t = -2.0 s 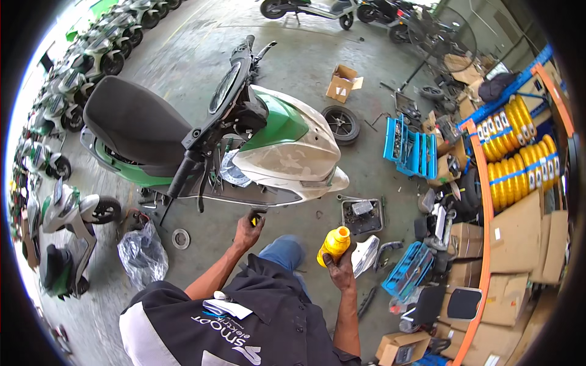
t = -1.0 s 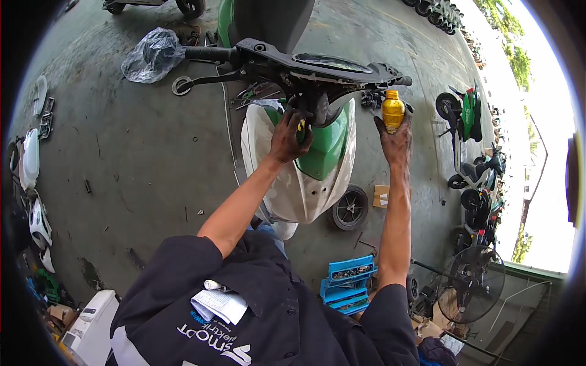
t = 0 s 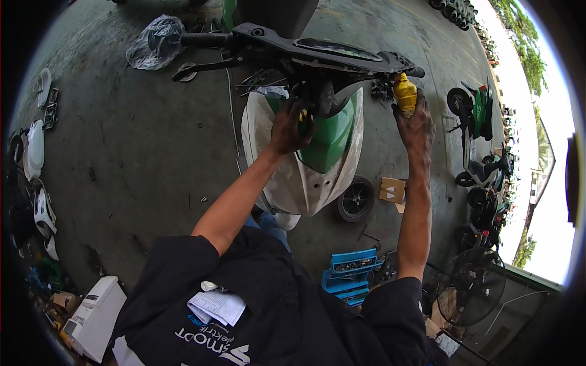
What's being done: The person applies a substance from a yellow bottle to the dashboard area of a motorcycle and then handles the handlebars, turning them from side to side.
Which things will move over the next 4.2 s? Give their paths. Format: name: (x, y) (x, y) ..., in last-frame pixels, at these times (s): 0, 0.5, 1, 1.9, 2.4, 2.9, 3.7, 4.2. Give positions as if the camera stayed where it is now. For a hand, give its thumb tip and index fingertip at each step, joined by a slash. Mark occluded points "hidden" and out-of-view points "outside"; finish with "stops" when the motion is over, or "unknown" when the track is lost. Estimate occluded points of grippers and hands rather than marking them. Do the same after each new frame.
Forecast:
yellow plastic bottle: (406, 94) (406, 94) (406, 94) (407, 94) (400, 94) (369, 153) (397, 208) (424, 210)
black and yellow screwdriver: (303, 117) (302, 117) (303, 117) (303, 118) (301, 115) (294, 111) (397, 197) (434, 193)
left hand: (310, 118)/(310, 106) (309, 118)/(310, 106) (309, 118)/(309, 107) (310, 119)/(311, 108) (308, 116)/(307, 105) (303, 118)/(295, 103) (402, 201)/(397, 193) (439, 199)/(438, 191)

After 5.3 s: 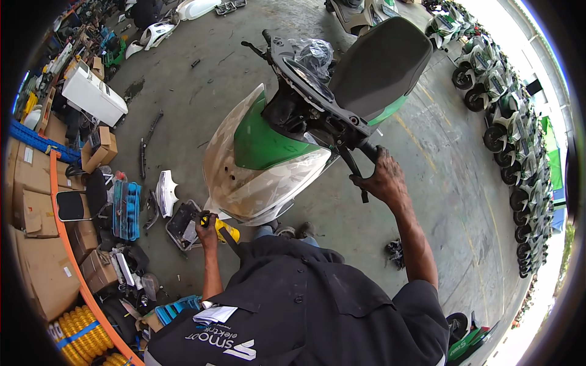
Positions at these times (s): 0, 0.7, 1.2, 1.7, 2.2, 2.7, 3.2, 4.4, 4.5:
yellow plastic bottle: (225, 231) (231, 269) (232, 256) (235, 265) (238, 260) (242, 262) (256, 271) (301, 260) (304, 259)
black and yellow screwdriver: (204, 221) (219, 263) (216, 243) (222, 255) (222, 248) (226, 252) (240, 259) (282, 255) (285, 255)
left hand: (213, 217)/(209, 214) (225, 261)/(220, 260) (222, 241)/(218, 239) (228, 254)/(224, 251) (228, 246)/(224, 244) (233, 249)/(229, 247) (246, 257)/(241, 255) (287, 250)/(281, 252) (289, 250)/(283, 252)
right hand: (356, 179)/(381, 152) (357, 177)/(379, 150) (361, 171)/(380, 149) (361, 172)/(379, 150) (363, 170)/(380, 149) (358, 175)/(379, 148) (362, 168)/(377, 146) (368, 147)/(348, 170) (366, 148)/(353, 165)

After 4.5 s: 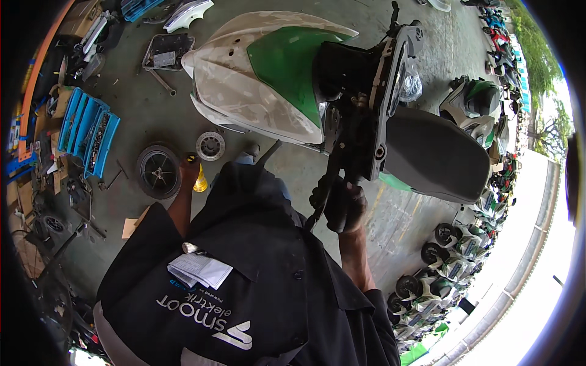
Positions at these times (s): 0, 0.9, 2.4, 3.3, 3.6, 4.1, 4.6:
yellow plastic bottle: (200, 179) (205, 193) (203, 185) stops
black and yellow screwdriver: (191, 158) (194, 174) (193, 165) stops
left hand: (198, 159)/(194, 154) (200, 173)/(195, 169) (200, 165)/(196, 161) stops
right hand: (353, 186)/(326, 179) (358, 176)/(322, 165) (354, 178)/(332, 164) (353, 178)/(327, 166) (356, 176)/(328, 161) (357, 176)/(327, 167) (357, 176)/(331, 165)

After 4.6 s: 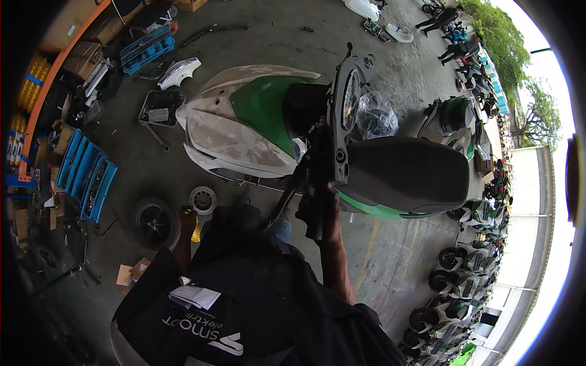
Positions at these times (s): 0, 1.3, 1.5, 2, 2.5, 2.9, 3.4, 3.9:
right hand: (328, 187)/(306, 186) (335, 185)/(301, 185) (339, 188)/(305, 182) (340, 187)/(303, 185) stops

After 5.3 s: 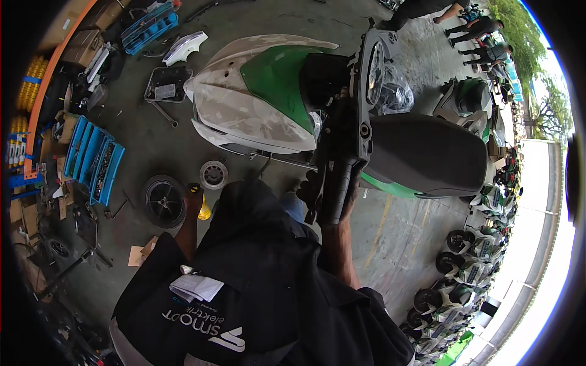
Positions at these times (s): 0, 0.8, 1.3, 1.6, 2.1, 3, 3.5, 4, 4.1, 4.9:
yellow plastic bottle: (204, 210) (207, 209) (208, 201) (209, 202) (209, 207) (210, 206) (209, 205) (208, 207) (208, 207) (210, 198)
black and yellow screwdriver: (194, 189) (199, 189) (201, 179) (202, 181) (202, 186) (202, 185) (202, 184) (202, 187) (202, 187) (205, 180)
left hand: (201, 189)/(197, 185) (205, 189)/(202, 185) (208, 181)/(204, 177) stops
right hand: (365, 172)/(323, 161) (347, 190)/(311, 183) (337, 187)/(310, 182) (336, 188)/(309, 184) (338, 185)/(312, 182) (338, 183)/(308, 178) (339, 180)/(315, 180) (339, 181)/(313, 184) (341, 180)/(312, 183) (332, 184)/(309, 181)

